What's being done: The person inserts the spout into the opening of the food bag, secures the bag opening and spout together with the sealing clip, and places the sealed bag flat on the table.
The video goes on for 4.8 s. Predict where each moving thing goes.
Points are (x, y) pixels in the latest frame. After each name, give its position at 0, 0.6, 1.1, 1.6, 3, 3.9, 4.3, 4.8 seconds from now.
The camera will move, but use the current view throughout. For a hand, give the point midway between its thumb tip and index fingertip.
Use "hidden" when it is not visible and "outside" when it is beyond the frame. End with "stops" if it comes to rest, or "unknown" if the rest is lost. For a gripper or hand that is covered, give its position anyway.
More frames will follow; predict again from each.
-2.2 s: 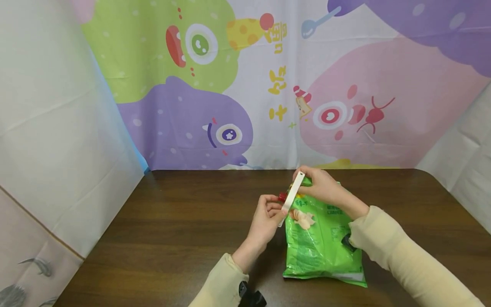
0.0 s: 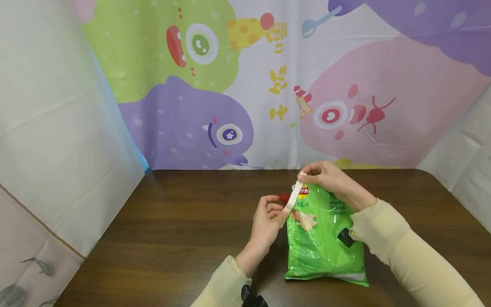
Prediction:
green chip bag: (323, 232) (320, 230) (324, 229) (324, 228) (303, 224) (299, 228) stops
white sealing clip: (292, 197) (290, 196) (291, 196) (292, 197) (272, 193) (268, 197) (268, 199) (269, 204)
red spout: (284, 198) (281, 196) (283, 197) (284, 196) (265, 193) (262, 196) (262, 199) (262, 204)
left hand: (280, 202) (281, 206) (283, 207) (284, 206) (265, 202) (260, 207) (259, 209) (260, 214)
right hand: (292, 177) (293, 173) (293, 175) (294, 172) (316, 193) (315, 198) (317, 202) (317, 203)

